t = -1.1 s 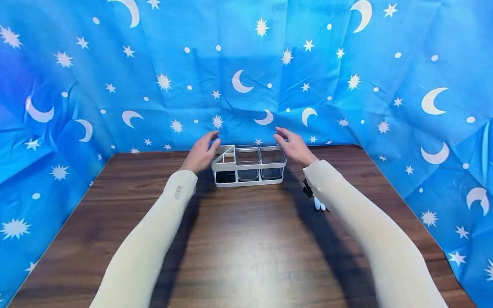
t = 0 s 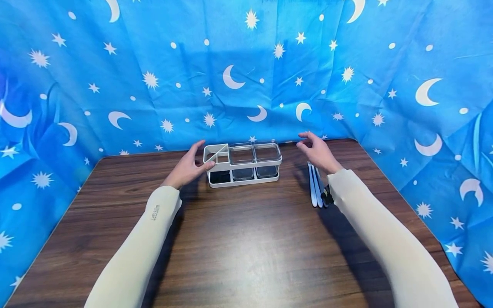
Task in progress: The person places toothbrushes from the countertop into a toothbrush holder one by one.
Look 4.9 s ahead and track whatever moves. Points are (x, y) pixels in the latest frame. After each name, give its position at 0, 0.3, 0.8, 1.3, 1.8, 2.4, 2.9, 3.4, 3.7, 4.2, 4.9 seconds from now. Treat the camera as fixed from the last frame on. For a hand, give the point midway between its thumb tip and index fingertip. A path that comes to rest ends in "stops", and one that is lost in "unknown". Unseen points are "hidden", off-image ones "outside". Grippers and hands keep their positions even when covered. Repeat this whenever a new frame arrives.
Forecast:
gray toothbrush: (319, 186) (319, 186) (319, 186) (321, 184) (321, 183) (323, 182) (326, 171) (310, 152) (300, 141) (281, 132) (253, 128)
right hand: (296, 139) (302, 149) (313, 162) (317, 169) (317, 170) (319, 172) (320, 160) (307, 142) (297, 133) (279, 125) (251, 121)

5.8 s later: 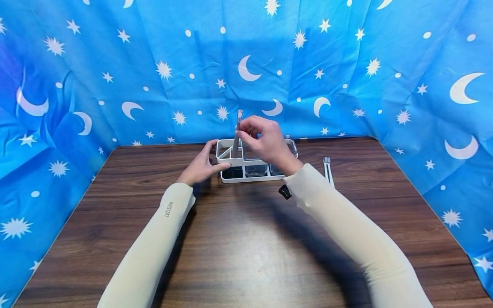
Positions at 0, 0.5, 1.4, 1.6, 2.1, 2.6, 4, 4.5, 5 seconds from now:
gray toothbrush: (237, 134) (233, 142) (231, 156) stops
right hand: (233, 132) (229, 137) (227, 153) (227, 154) (235, 149) (253, 145) (317, 148) (326, 161) (331, 170)

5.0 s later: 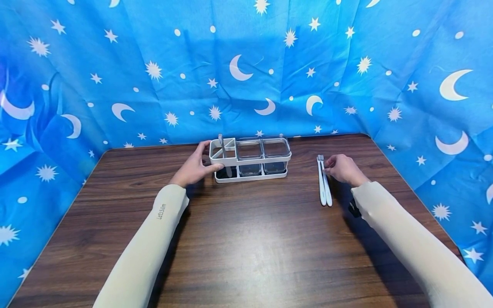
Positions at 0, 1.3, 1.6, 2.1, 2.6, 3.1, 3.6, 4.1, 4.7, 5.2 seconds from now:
white toothbrush: (326, 181) (326, 181) (329, 180) (330, 180) (336, 175) (337, 158) (325, 138) (315, 126) (293, 123) (276, 122)
right hand: (324, 169) (325, 174) (328, 174) (327, 175) (331, 169) (333, 151) (322, 134) (313, 123) (291, 121) (276, 117)

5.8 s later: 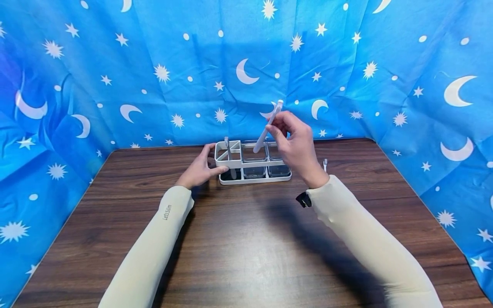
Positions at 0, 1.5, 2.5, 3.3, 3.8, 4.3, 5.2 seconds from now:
white toothbrush: (268, 126) (235, 149) (236, 156) stops
right hand: (264, 124) (231, 145) (232, 153) (234, 155) (248, 148) (263, 142) (299, 140)

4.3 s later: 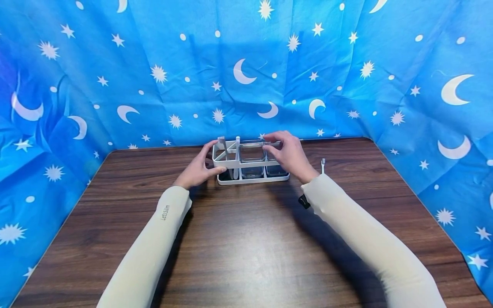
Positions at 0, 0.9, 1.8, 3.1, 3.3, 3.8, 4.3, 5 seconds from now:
white toothbrush: (323, 168) (323, 168) (323, 168) (326, 184) (327, 184) (326, 184) (324, 183) (332, 177)
right hand: (260, 143) (296, 140) (312, 146) (324, 171) (323, 172) (321, 174) (320, 173) (322, 165)

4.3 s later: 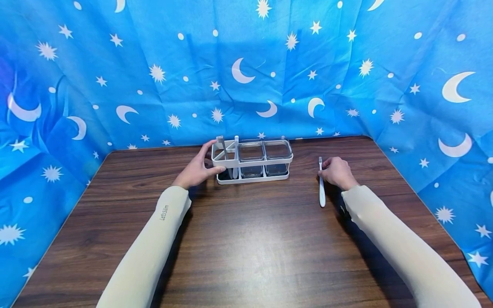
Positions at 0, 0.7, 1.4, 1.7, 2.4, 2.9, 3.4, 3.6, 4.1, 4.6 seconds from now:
white toothbrush: (321, 181) (328, 174) (328, 161) (327, 156) (321, 138) (313, 133) (298, 126) (289, 125) (270, 127) (249, 127)
right hand: (319, 172) (321, 164) (325, 150) (325, 145) (320, 129) (314, 124) (298, 118) (289, 118) (269, 122) (247, 123)

